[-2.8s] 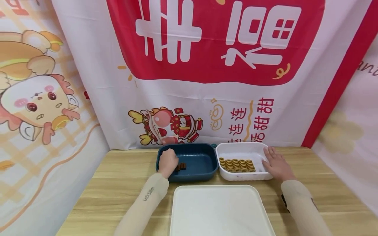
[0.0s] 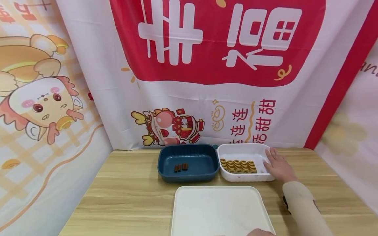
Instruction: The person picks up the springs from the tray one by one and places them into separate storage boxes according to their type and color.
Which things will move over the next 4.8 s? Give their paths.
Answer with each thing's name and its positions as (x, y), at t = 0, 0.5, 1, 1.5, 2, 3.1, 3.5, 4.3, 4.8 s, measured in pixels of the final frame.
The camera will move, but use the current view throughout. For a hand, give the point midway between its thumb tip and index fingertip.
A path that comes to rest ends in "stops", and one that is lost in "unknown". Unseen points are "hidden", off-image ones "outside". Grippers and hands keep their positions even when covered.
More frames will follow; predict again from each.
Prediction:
short brown spring: hidden hidden (251, 206) (233, 188) hidden hidden hidden (199, 177) (199, 177)
left hand: outside outside (247, 201) (231, 183) (210, 165) (191, 167) (191, 166) (197, 152) unknown

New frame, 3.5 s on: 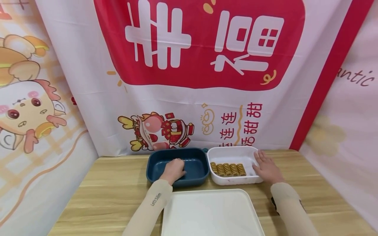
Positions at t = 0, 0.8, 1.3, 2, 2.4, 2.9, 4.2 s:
left hand: (182, 170) (187, 156) unknown
right hand: (251, 158) (221, 152) unknown

